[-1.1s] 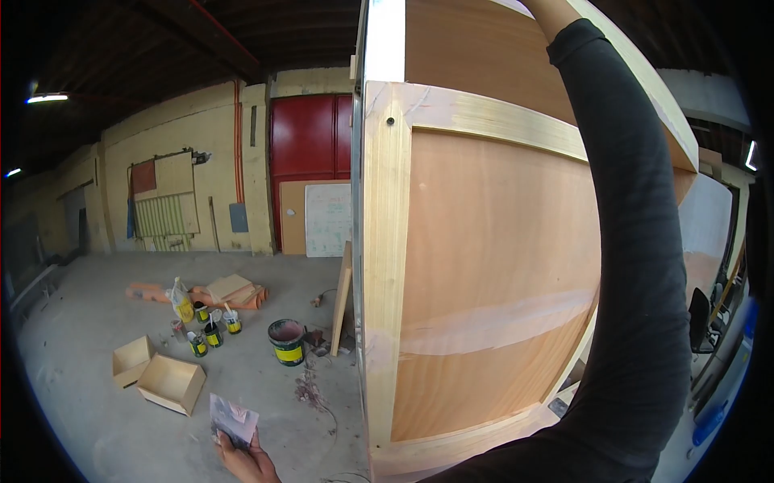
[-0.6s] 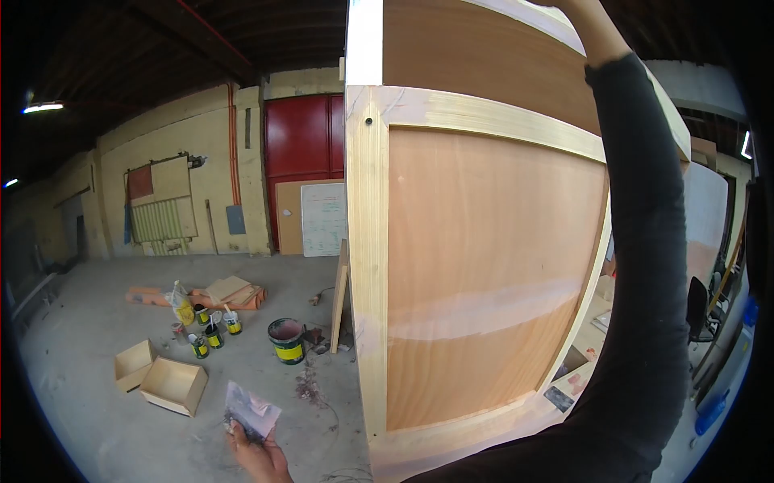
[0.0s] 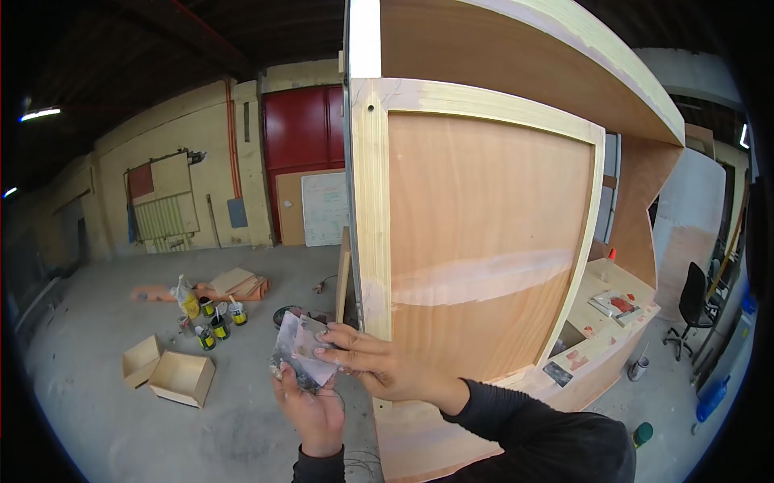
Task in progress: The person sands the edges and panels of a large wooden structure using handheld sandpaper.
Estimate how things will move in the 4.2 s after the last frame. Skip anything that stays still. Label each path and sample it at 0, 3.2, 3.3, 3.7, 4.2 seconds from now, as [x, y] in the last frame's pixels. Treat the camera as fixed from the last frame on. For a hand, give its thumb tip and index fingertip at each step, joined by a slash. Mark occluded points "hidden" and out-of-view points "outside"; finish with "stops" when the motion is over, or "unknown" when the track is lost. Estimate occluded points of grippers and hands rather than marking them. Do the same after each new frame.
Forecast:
wide metal putty scraper with pink filler: [302, 350] hidden [295, 406] [290, 414] [372, 414]
small dark metal putty scraper: [324, 344] hidden hidden [494, 13] [527, 281]

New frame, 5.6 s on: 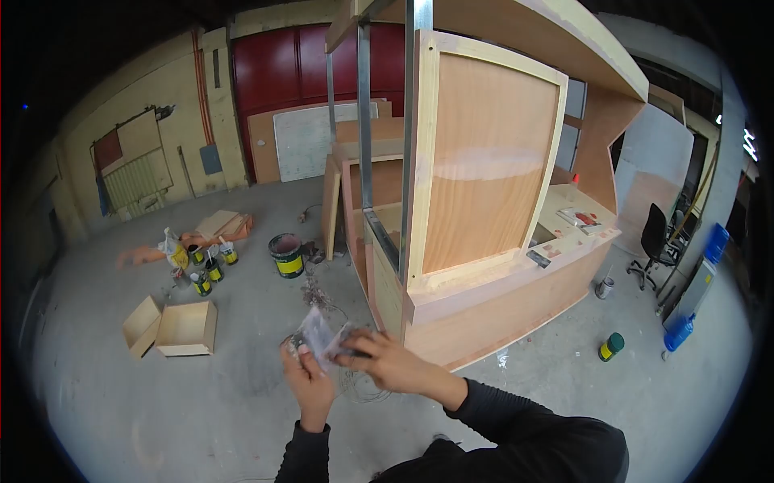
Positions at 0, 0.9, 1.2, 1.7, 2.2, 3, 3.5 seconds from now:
wide metal putty scraper with pink filler: [313, 336] [283, 313] [265, 290] [275, 233] [317, 172] [362, 167] [399, 206]
small dark metal putty scraper: [342, 344] [300, 308] [317, 329] [350, 294] [345, 166] [357, 126] hidden
left hand: [305, 347]/[303, 337] [265, 316]/[267, 311] [244, 289]/[250, 287] [257, 232]/[265, 227] [300, 174]/[307, 175] [346, 163]/[355, 161] [392, 203]/[397, 202]
right hand: [373, 366]/[337, 357] [306, 325]/[295, 306] [314, 339]/[310, 325] [349, 307]/[350, 291] [362, 192]/[337, 171] [360, 142]/[351, 122] outside

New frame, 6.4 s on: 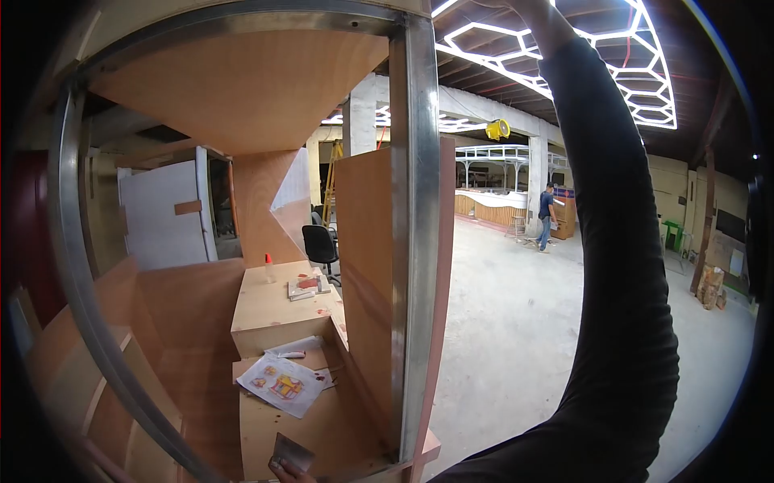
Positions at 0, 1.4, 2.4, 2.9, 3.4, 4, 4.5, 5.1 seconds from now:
wide metal putty scraper with pink filler: [290, 455] [295, 471] [296, 469] [298, 475] [301, 481] outside [265, 475] [195, 465]
small dark metal putty scraper: hidden hidden hidden hidden hidden outside [341, 448] [340, 388]
left hand: [285, 461]/[275, 456] [287, 478]/[278, 470] [288, 477]/[277, 469] unknown
right hand: outside [438, 15]/outside [431, 2]/outside unknown

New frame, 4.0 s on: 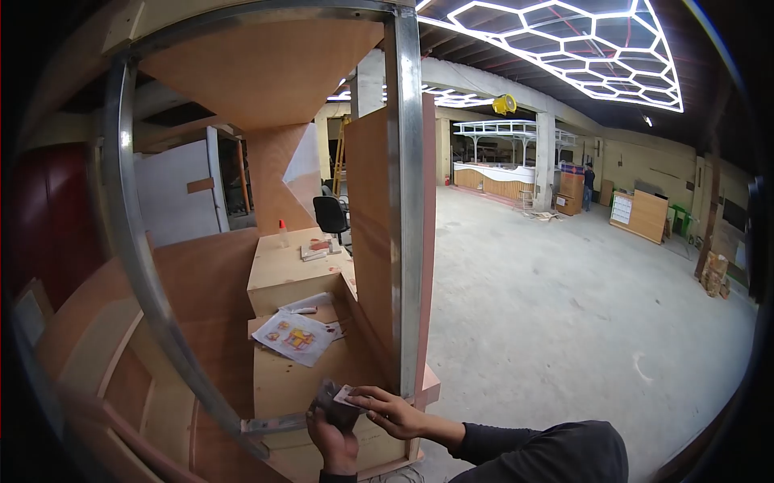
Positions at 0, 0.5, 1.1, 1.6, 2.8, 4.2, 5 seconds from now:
wide metal putty scraper with pink filler: [334, 405] [275, 370] [211, 365] [275, 432] [285, 438] [314, 452] [231, 441]
small dark metal putty scraper: [348, 397] [343, 338] [344, 273] hidden hidden [330, 444] [284, 398]
left hand: [319, 406]/[321, 392] [253, 386]/[250, 374] [204, 387]/[189, 376] [256, 439]/[242, 430] [268, 447]/[253, 444] [303, 456]/[299, 446] [224, 452]/[215, 441]
right hand: [368, 413]/[348, 398] [379, 357]/[339, 344] [373, 297]/[338, 285] [428, 22]/[413, 11] [428, 20]/[410, 1] [349, 459]/[333, 445] [325, 408]/[281, 409]

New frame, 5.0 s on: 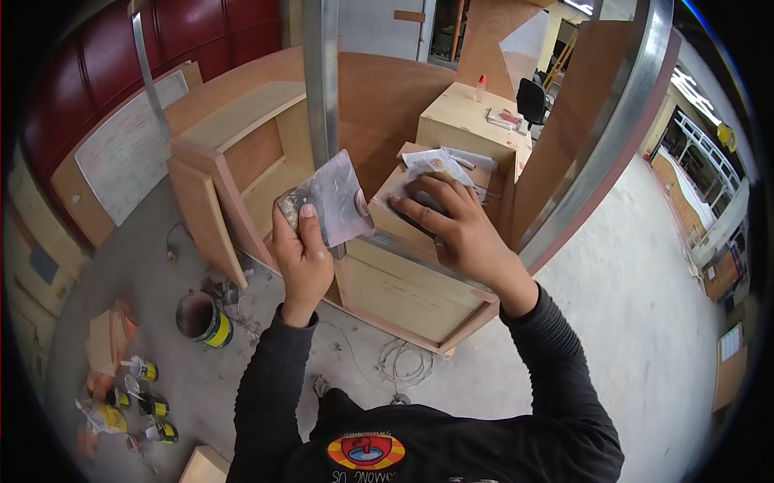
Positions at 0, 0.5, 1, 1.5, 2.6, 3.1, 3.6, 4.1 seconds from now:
wide metal putty scraper with pink filler: [328, 202] [222, 154] [212, 207] [215, 247] [227, 245] [255, 235] [280, 252] [320, 279]
small dark metal putty scraper: [409, 193] [275, 171] outside hidden hidden [239, 188] [298, 255] [381, 309]
left hand: [312, 207]/[311, 195] [204, 160]/[206, 151] [196, 209]/[199, 203] [204, 243]/[203, 239] [216, 241]/[215, 241] [241, 230]/[250, 224] [265, 246]/[271, 239] [306, 273]/[310, 269]
right hand: [436, 229]/[399, 199] [304, 183]/[268, 166] outside outside outside [244, 209]/[236, 187] [300, 280]/[297, 260] [379, 325]/[379, 303]

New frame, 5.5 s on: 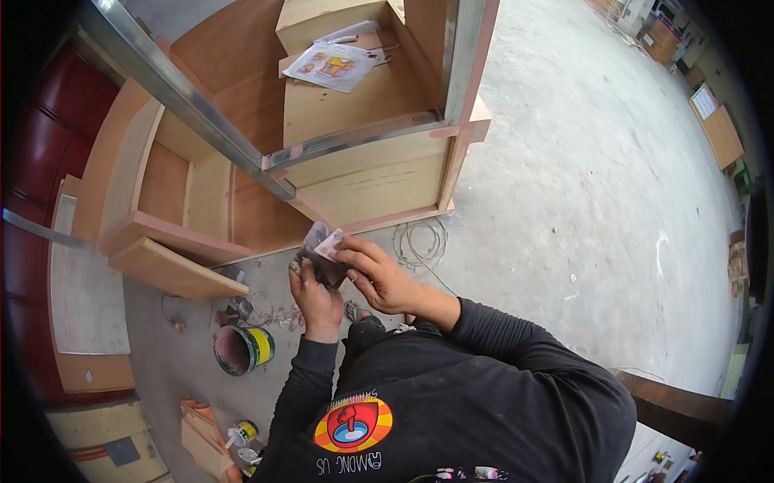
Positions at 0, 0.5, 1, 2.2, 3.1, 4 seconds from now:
wide metal putty scraper with pink filler: [321, 254] [341, 230] [361, 209] [310, 123] [306, 145] [314, 147]
small dark metal putty scraper: [331, 246] [395, 208] [380, 220] [328, 106] [451, 108] [443, 115]
left hand: [307, 259]/[307, 247] [313, 234]/[327, 219] [340, 216]/[351, 203] [297, 121]/[312, 115] [288, 144]/[300, 138] [295, 145]/[305, 140]
right hand: [351, 275]/[336, 255] [420, 204]/[403, 189] [384, 189]/[358, 189] [332, 119]/[325, 118] [447, 126]/[444, 106] [459, 145]/[450, 114]

